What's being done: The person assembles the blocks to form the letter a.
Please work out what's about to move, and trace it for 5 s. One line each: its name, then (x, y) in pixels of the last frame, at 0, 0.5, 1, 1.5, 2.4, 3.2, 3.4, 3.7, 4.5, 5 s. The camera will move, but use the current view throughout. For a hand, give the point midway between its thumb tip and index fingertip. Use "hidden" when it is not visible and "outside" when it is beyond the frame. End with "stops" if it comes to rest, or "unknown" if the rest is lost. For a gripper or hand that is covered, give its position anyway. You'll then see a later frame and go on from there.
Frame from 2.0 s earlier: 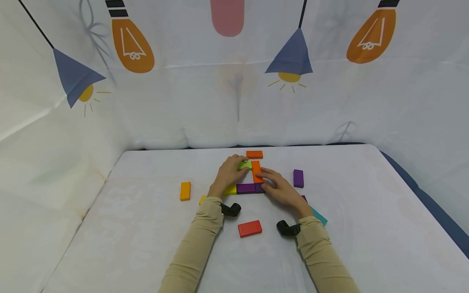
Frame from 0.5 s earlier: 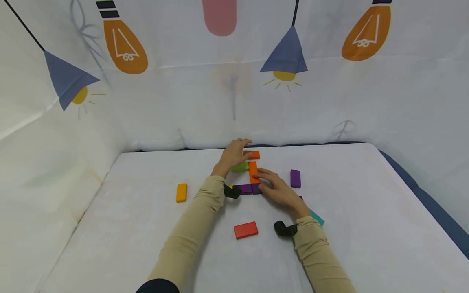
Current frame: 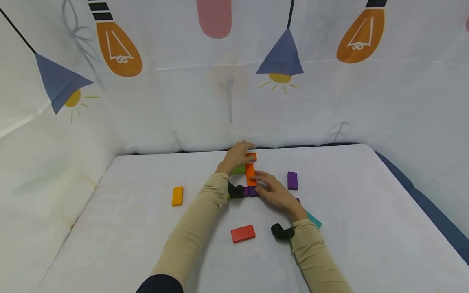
red-orange block: (251, 157) (252, 157) (251, 157) (251, 155) (249, 152) (244, 152) (241, 150) (238, 150) (229, 151) (225, 155)
left hand: (256, 154) (255, 158) (255, 157) (255, 156) (252, 153) (247, 152) (244, 151) (240, 150) (232, 151) (229, 155)

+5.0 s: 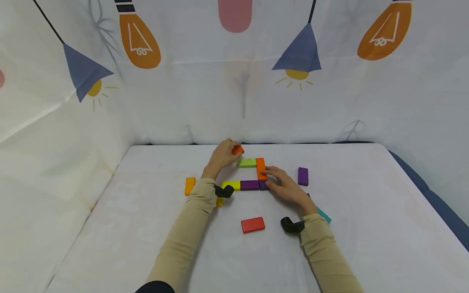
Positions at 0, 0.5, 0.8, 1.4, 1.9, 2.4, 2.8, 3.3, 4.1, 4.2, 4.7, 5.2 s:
red-orange block: (237, 150) (233, 154) (232, 156) (231, 161) (231, 163) stops
left hand: (241, 150) (237, 154) (236, 157) (236, 162) (236, 164) (236, 164) (235, 164) (236, 165) (235, 164) (234, 164) (239, 168) (235, 187)

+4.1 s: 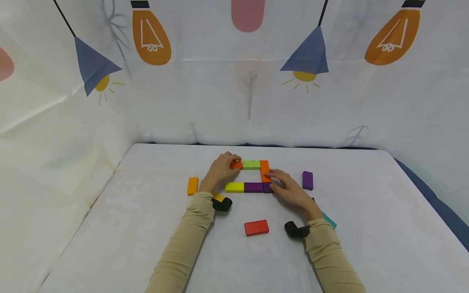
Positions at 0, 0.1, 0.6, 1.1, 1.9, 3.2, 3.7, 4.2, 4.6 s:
left hand: (240, 165) (239, 165) (245, 168) (241, 187) (240, 188) (241, 189) (241, 189) (238, 187) (226, 179)

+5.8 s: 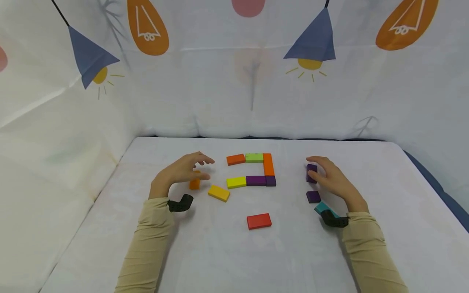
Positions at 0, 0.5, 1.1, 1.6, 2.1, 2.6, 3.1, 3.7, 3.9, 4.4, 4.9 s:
purple rectangular block: (311, 173) (311, 173) (312, 172) (312, 172) (310, 171) (310, 170) (307, 171) (304, 172) (303, 171) (301, 170) (299, 170)
left hand: (211, 172) (224, 192) (224, 197) (224, 197) (223, 199) (224, 199) (223, 199) (221, 198) (221, 196) stops
right hand: (311, 167) (314, 169) (314, 173) (314, 173) (312, 170) (312, 169) (309, 171) (305, 173) (305, 172) (303, 171) (301, 170)

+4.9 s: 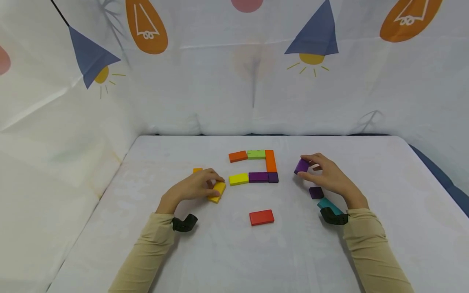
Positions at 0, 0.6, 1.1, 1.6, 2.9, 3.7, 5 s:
purple rectangular block: (301, 167) (300, 167) (299, 167) (297, 168) (287, 174) (281, 178) (260, 191)
right hand: (303, 167) (302, 168) (300, 168) (299, 169) (287, 176) (281, 179) (260, 193)

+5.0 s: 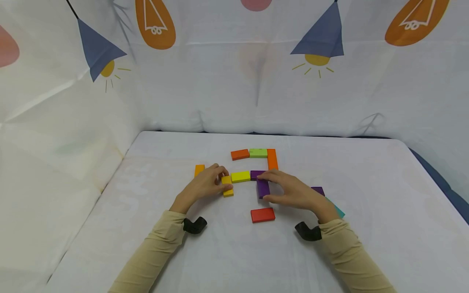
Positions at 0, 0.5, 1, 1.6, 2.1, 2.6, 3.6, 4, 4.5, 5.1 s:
purple rectangular block: (263, 189) (249, 197) (243, 206) stops
left hand: (230, 184) (228, 183) (228, 184) (228, 185) (228, 185) (229, 185) (229, 184) (243, 206) (242, 211) (240, 212)
right hand: (263, 191) (248, 201) (240, 208) (236, 213) (238, 211) (239, 210) (244, 206) (260, 216) stops

